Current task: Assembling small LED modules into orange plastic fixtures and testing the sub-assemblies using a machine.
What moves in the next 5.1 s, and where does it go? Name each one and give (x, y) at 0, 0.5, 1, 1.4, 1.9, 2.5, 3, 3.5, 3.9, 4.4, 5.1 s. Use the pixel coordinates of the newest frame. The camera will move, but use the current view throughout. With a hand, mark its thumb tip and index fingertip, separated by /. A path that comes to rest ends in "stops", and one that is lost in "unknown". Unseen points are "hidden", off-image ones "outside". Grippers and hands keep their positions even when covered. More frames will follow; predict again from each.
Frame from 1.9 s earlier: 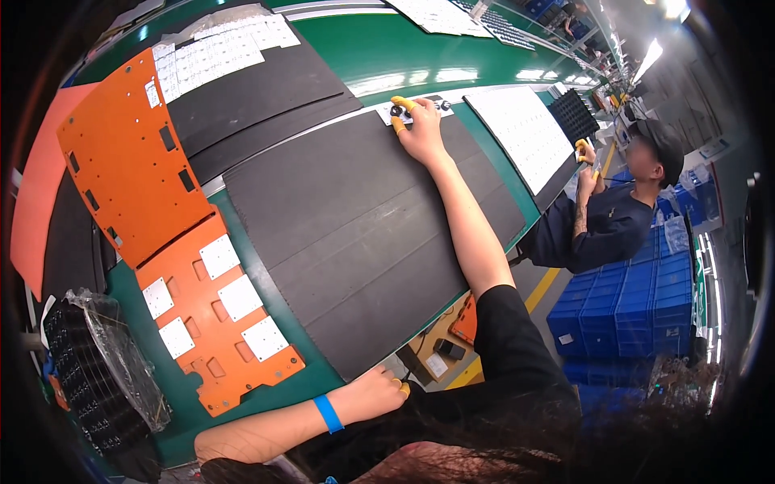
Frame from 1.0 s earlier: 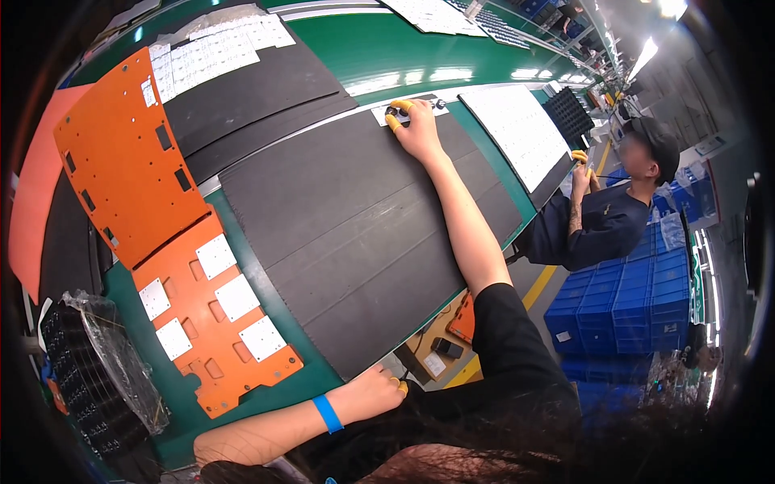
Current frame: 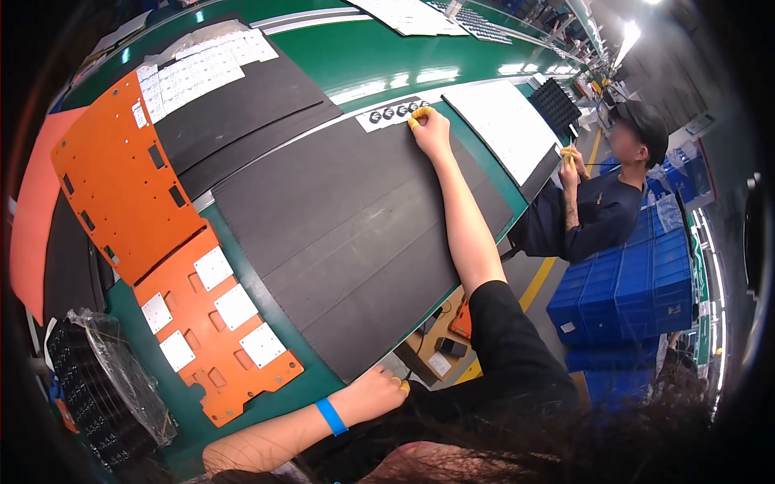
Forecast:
left hand: (392, 396)/(391, 391) (390, 397)/(389, 393) (387, 397)/(386, 394) (390, 396)/(390, 391) (391, 395)/(389, 390) (390, 396)/(389, 390) (389, 395)/(388, 390) (389, 395)/(388, 391) (391, 393)/(388, 391) (395, 387)/(390, 386) (399, 381)/(393, 378)
right hand: (409, 119)/(415, 116) (410, 119)/(413, 116) (425, 119)/(425, 113) (422, 118)/(423, 102) (417, 120)/(412, 100) (426, 121)/(421, 116) (409, 122)/(413, 119) (401, 122)/(408, 117) (398, 122)/(404, 120) (291, 194)/(288, 186) (271, 322)/(293, 323)

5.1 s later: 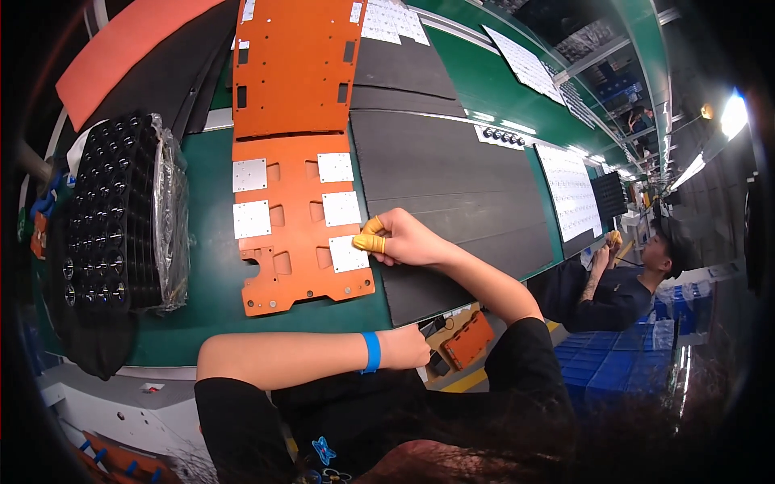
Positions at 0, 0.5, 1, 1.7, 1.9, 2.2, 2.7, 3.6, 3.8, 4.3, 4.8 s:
white LED module with black lens: (349, 253) (347, 252) (447, 174) (453, 166) (479, 135) stops
white LED module with black lens: (341, 208) (341, 208) (341, 208) (341, 208) (341, 208) (341, 208) (341, 208) (341, 208) (341, 208) (341, 208) (392, 164)
right hand: (353, 242)/(368, 254) (354, 241)/(368, 255) (459, 188)/(463, 180) (457, 167)/(464, 160) (478, 138)/(485, 133) (477, 135)/(483, 130) (479, 138)/(484, 133) (483, 148)/(487, 151) (482, 145)/(486, 147) (373, 191)/(382, 187) (402, 178)/(409, 173)

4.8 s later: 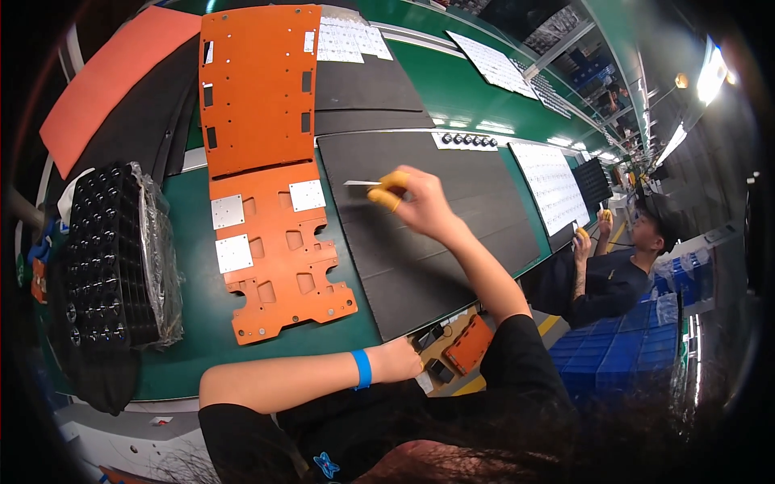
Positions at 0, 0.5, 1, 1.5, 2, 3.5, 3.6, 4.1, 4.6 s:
white LED module with black lens: (362, 184) (418, 184) (433, 141) stops
right hand: (374, 196)/(381, 191) (437, 191)/(438, 178) (433, 144)/(439, 128) (433, 141)/(438, 127) (434, 143)/(439, 127) (445, 146)/(445, 136) (446, 145)/(445, 135) (445, 142)/(446, 131) (436, 147)/(435, 132)

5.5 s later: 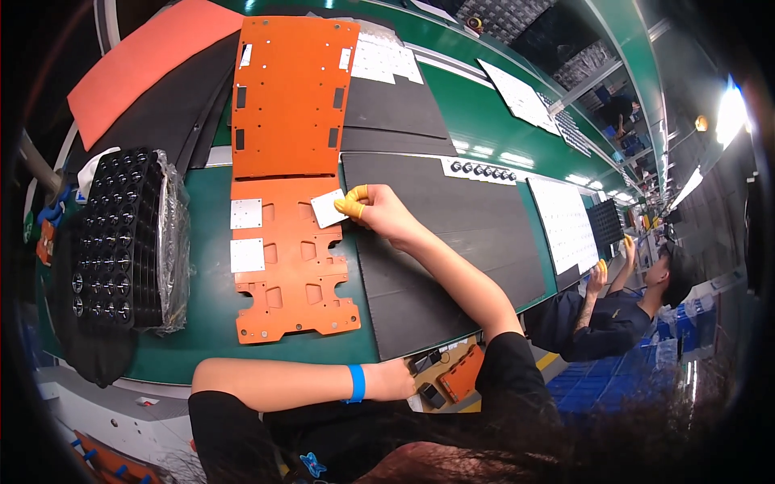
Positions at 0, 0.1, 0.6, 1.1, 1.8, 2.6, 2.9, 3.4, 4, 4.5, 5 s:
white LED module with black lens: (329, 208) (334, 201) (419, 196) (426, 182) (440, 163) stops
right hand: (335, 204)/(346, 213) (346, 200)/(354, 205) (442, 198)/(441, 187) (429, 181)/(432, 167) (440, 166)/(444, 153) (440, 167)/(445, 151) (439, 166)/(443, 154) (442, 168)/(445, 156) (446, 169)/(449, 156) (456, 171)/(456, 155) (455, 169)/(456, 154)

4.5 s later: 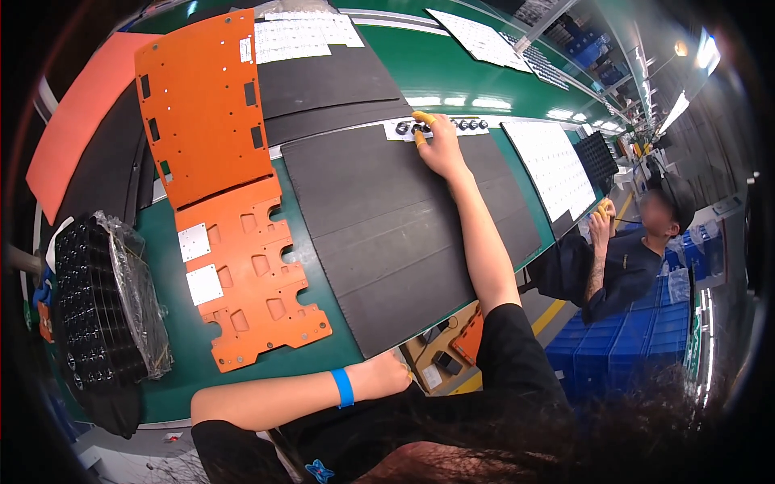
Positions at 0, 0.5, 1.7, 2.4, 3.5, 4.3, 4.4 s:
white LED module with black lens: (203, 284) (203, 284) (203, 284) (203, 284) (409, 184) (385, 132) (382, 129)
right hand: (418, 133)/(414, 117) (417, 131)/(414, 115) (405, 132)/(403, 116) (256, 260)/(237, 249) (420, 195)/(424, 187) (388, 134)/(392, 118) (386, 133)/(390, 117)

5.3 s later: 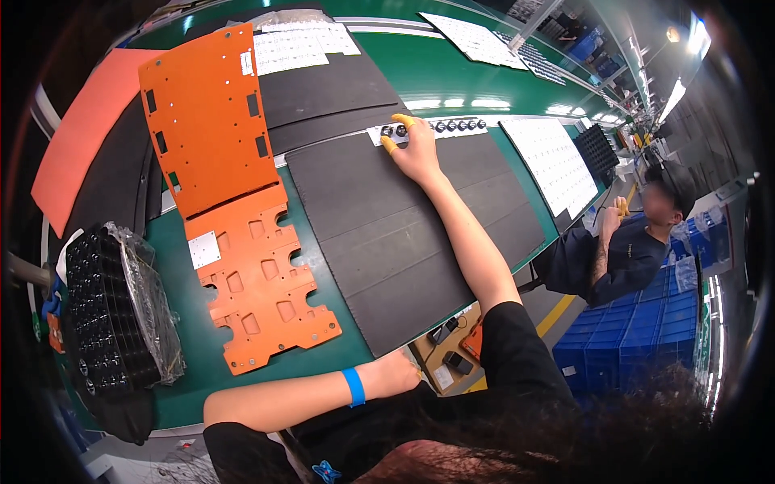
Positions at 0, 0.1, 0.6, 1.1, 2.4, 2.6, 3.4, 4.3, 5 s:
white LED module with black lens: (203, 249) (203, 249) (203, 249) (198, 248) (376, 137) (377, 130) (368, 136) stops
right hand: (387, 137)/(395, 117) (387, 137)/(397, 116) (386, 142)/(381, 124) (206, 279)/(206, 256) (379, 143)/(377, 122) (379, 136)/(377, 117) (375, 141)/(374, 121) (372, 141)/(372, 127) (370, 143)/(370, 128)

